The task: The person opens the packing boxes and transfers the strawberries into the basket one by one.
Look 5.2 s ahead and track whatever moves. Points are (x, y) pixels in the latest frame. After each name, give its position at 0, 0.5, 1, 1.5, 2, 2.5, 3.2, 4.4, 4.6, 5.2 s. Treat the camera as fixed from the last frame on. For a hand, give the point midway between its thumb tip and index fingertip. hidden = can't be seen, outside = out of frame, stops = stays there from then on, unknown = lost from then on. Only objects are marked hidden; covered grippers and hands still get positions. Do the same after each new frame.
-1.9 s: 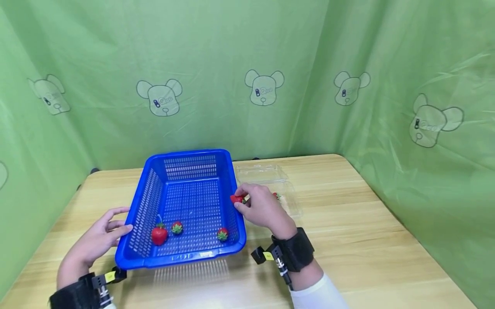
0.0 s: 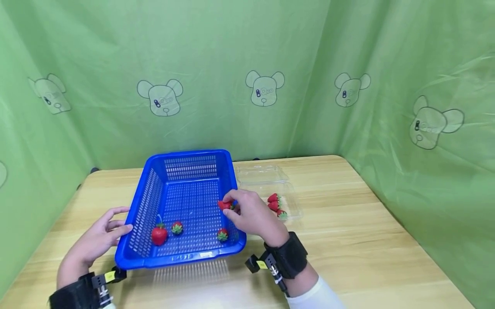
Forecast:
red strawberry: (226, 205) (223, 208) (216, 213) (212, 216) (208, 221) (205, 231) (222, 220) stops
right hand: (236, 207) (232, 209) (225, 214) (222, 216) (219, 220) (221, 219) (234, 207) (269, 191) (277, 191) (280, 197)

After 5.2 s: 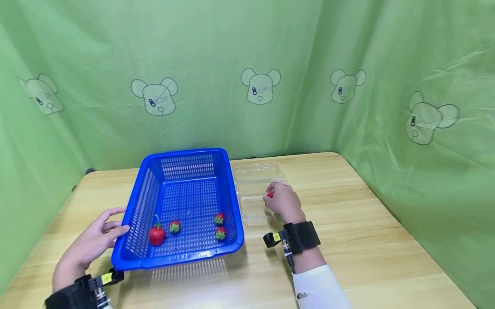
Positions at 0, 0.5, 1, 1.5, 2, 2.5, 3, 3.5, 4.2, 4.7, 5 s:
red strawberry: hidden hidden (268, 200) (267, 201) (266, 200) (265, 196) (263, 196) (263, 196) (262, 195) (259, 193) (258, 193)
right hand: (278, 195) (279, 201) (279, 205) (278, 205) (276, 202) (274, 198) (273, 197) (273, 196) (271, 195) (268, 192) (267, 192)

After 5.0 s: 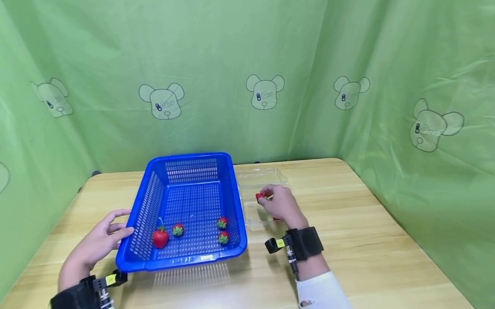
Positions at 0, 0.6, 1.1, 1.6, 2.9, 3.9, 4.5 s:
red strawberry: (261, 197) (261, 196) (259, 195) (257, 195) (251, 196) (248, 195) (242, 197)
right hand: (270, 196) (270, 195) (268, 194) (267, 195) (261, 197) (258, 196) (251, 198)

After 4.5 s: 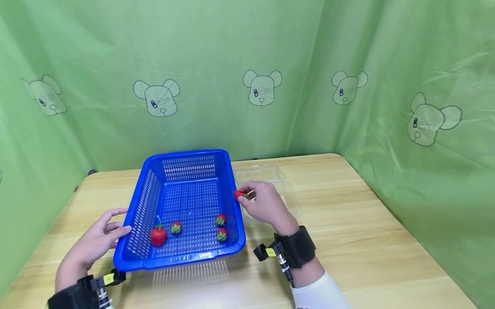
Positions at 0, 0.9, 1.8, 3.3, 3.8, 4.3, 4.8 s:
red strawberry: (241, 195) (232, 200) (227, 204) (207, 223) (207, 224) (207, 228) (193, 244)
right hand: (249, 195) (242, 199) (236, 203) (219, 221) (217, 224) stops

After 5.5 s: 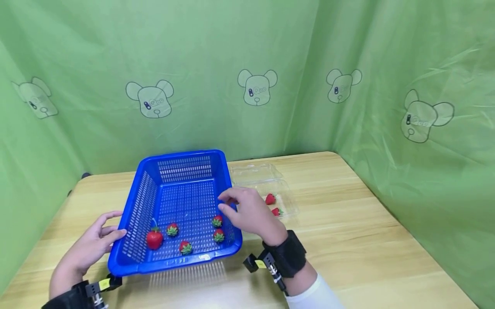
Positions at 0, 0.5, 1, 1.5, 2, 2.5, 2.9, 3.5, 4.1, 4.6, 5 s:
red strawberry: (271, 199) (271, 199) (271, 199) (271, 199) (267, 199) (267, 199) (267, 200) (265, 201) (264, 198) (264, 197) (260, 195)
right hand: (232, 202) (271, 185) (277, 190) (275, 195) (274, 199) (279, 205) (278, 206) (272, 203) (272, 200) (272, 198) (269, 197)

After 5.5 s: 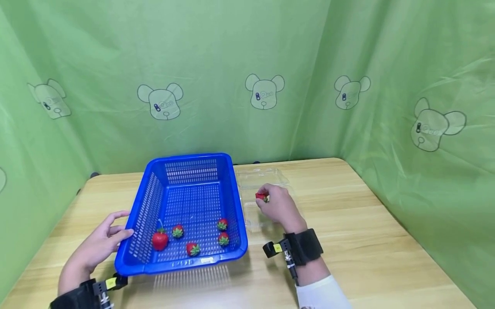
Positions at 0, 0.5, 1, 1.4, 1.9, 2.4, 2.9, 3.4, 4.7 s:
red strawberry: (261, 197) (254, 196) (251, 197) (248, 197) (245, 198) (240, 200) (238, 201) (235, 204) (224, 209)
right hand: (269, 198) (262, 197) (259, 198) (256, 198) (252, 200) (248, 202) (246, 202) (242, 205) (233, 212)

